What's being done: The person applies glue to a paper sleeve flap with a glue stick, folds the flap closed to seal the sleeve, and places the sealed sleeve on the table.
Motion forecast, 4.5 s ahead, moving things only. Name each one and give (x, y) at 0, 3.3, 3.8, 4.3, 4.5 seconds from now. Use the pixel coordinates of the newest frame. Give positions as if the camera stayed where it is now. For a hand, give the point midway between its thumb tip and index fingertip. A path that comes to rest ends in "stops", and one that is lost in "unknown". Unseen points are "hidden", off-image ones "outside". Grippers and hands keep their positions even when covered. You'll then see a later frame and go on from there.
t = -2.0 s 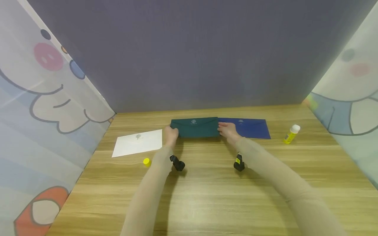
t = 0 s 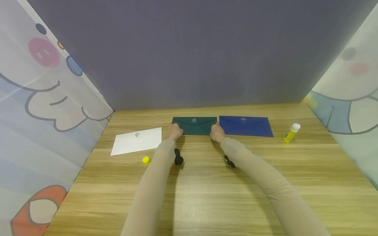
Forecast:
white envelope: (137, 141) (137, 141) (136, 143) (143, 132) (151, 128)
left hand: (179, 133) (109, 146) unknown
right hand: (213, 135) (157, 138) (159, 138) (168, 130) (177, 126)

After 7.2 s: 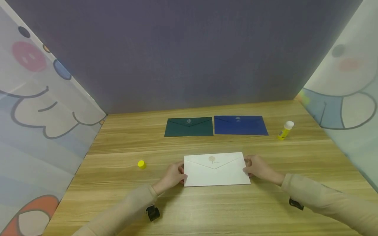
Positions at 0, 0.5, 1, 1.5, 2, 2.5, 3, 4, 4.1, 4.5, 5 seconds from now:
left hand: (186, 172) (184, 173) (191, 176) (194, 180) (194, 178) (195, 174) stops
right hand: (246, 168) (245, 170) (240, 171) (237, 174) (235, 171) (236, 170) (235, 168) (235, 167) (235, 167) (238, 156) (272, 128)

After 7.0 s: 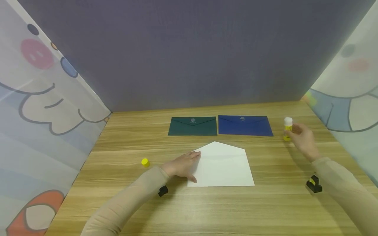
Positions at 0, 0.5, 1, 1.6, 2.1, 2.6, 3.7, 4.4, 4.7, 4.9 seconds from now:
yellow glue stick: (288, 129) (271, 126) (252, 131) (239, 145) (233, 149) (223, 152) (212, 156) (223, 155) (228, 155) (228, 156)
right hand: (293, 128) (273, 126) (254, 133) (240, 146) (234, 149) (221, 154) (209, 161) (220, 161) (225, 161) (225, 161)

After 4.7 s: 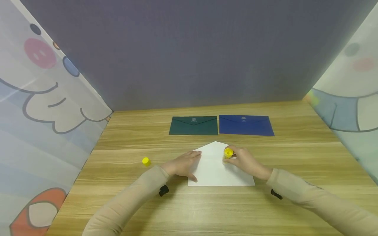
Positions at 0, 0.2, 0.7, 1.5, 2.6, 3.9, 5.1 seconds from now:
yellow glue stick: (228, 155) (228, 155) (219, 156) (211, 156) (227, 156) (224, 157) (231, 163)
right hand: (225, 161) (226, 160) (216, 161) (208, 161) (224, 161) (221, 162) (240, 161)

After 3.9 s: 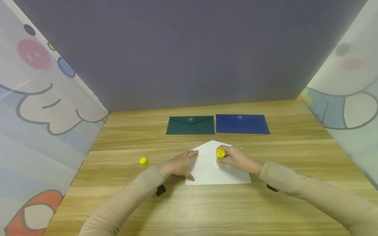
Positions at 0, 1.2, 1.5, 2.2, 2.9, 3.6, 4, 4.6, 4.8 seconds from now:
yellow glue stick: (220, 155) (227, 161) (227, 160) (249, 146) (274, 139) (283, 138) stops
right hand: (218, 161) (236, 160) (236, 157) (250, 148) (278, 138) (289, 137) (289, 138) (289, 125) (269, 129)

